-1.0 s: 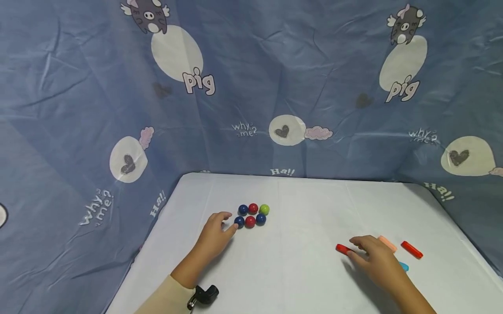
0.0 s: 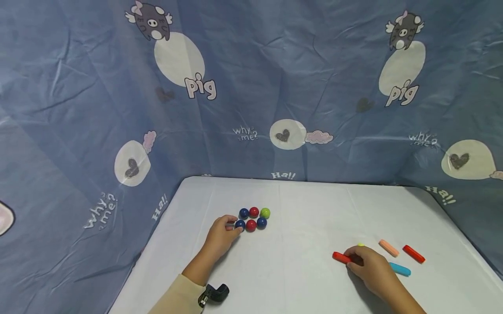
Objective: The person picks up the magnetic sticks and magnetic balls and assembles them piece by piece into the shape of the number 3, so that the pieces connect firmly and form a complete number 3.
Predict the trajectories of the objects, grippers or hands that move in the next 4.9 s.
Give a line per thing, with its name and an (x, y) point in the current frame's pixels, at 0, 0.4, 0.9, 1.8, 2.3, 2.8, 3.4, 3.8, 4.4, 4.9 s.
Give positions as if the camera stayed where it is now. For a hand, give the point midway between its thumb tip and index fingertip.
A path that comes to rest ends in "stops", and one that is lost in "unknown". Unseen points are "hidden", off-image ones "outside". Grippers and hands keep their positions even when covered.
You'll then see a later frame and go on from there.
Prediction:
red magnetic stick: (342, 258) (329, 261) (311, 264) (298, 267) (298, 267) (298, 267) (297, 267) (296, 267) (293, 266) (290, 267)
dark blue magnetic ball: (240, 225) (240, 225) (240, 225) (240, 224) (239, 227) (246, 242) (264, 260) (269, 263) (272, 263) (273, 263)
left hand: (235, 223) (235, 223) (236, 222) (237, 222) (236, 226) (243, 241) (260, 259) (265, 263) (268, 263) (270, 264)
right hand: (340, 262) (327, 264) (310, 267) (297, 270) (297, 270) (297, 270) (295, 270) (294, 270) (290, 268) (287, 268)

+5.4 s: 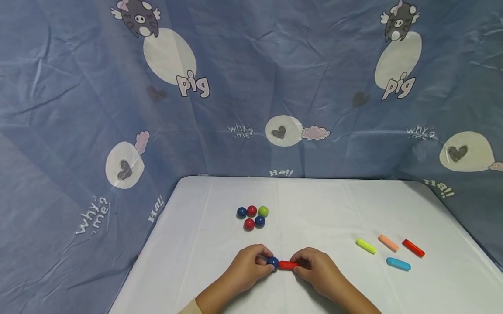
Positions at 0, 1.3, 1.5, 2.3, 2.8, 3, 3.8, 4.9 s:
green magnetic ball: (263, 211) (263, 211) (263, 211) (268, 213) (271, 215) (274, 217) (291, 235) (302, 260)
right hand: (286, 266) (264, 210) (262, 210) (261, 213) (265, 215) (268, 217) (286, 235) (298, 261)

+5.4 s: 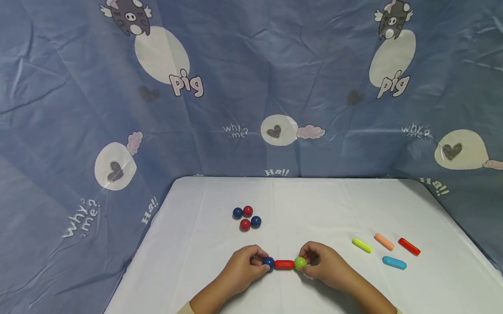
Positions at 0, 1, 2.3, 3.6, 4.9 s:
yellow-green magnetic stick: (362, 245) hidden (356, 244) (312, 251) (301, 249)
right hand: (295, 264) (324, 246) (352, 246) (307, 251) (296, 246)

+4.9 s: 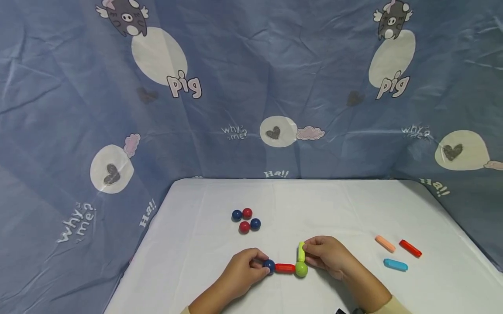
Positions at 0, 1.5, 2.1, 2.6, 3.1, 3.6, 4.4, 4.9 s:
dark blue magnetic ball: (255, 224) (255, 224) (255, 224) (255, 224) (258, 229) (259, 230) (260, 232) (267, 229)
right hand: (296, 248) (296, 243) (274, 222) (256, 221) (255, 225) (257, 228) (256, 233) (262, 230)

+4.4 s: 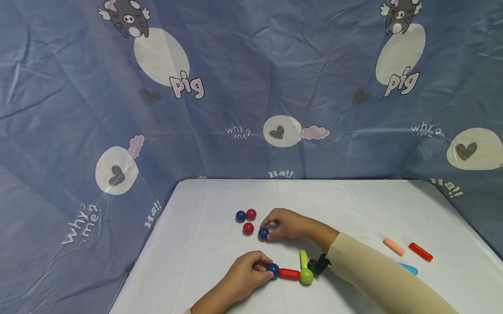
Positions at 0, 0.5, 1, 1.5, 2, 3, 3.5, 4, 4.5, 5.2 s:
dark blue magnetic ball: (264, 234) (271, 230) (288, 232) (296, 234) (300, 235) (306, 241) (304, 241) (302, 241) stops
left hand: (268, 270) (268, 271) (268, 272) (268, 272) (280, 267) (294, 275) stops
right hand: (259, 234) (266, 231) (283, 232) (291, 235) (295, 236) (301, 240) (299, 240) stops

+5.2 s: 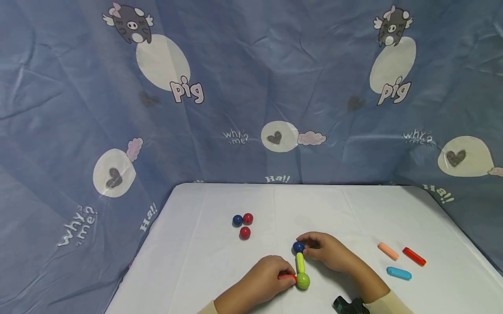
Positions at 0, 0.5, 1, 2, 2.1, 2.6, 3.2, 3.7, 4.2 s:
light blue magnetic stick: (399, 273) (399, 273) (399, 273) hidden hidden (396, 271) (396, 272) (374, 263) (346, 254)
left hand: (290, 280) (288, 279) (278, 278) (272, 279) stops
right hand: (294, 246) (295, 246) (317, 239) (377, 256) (380, 258) (381, 266) (385, 275) (365, 266) (341, 257)

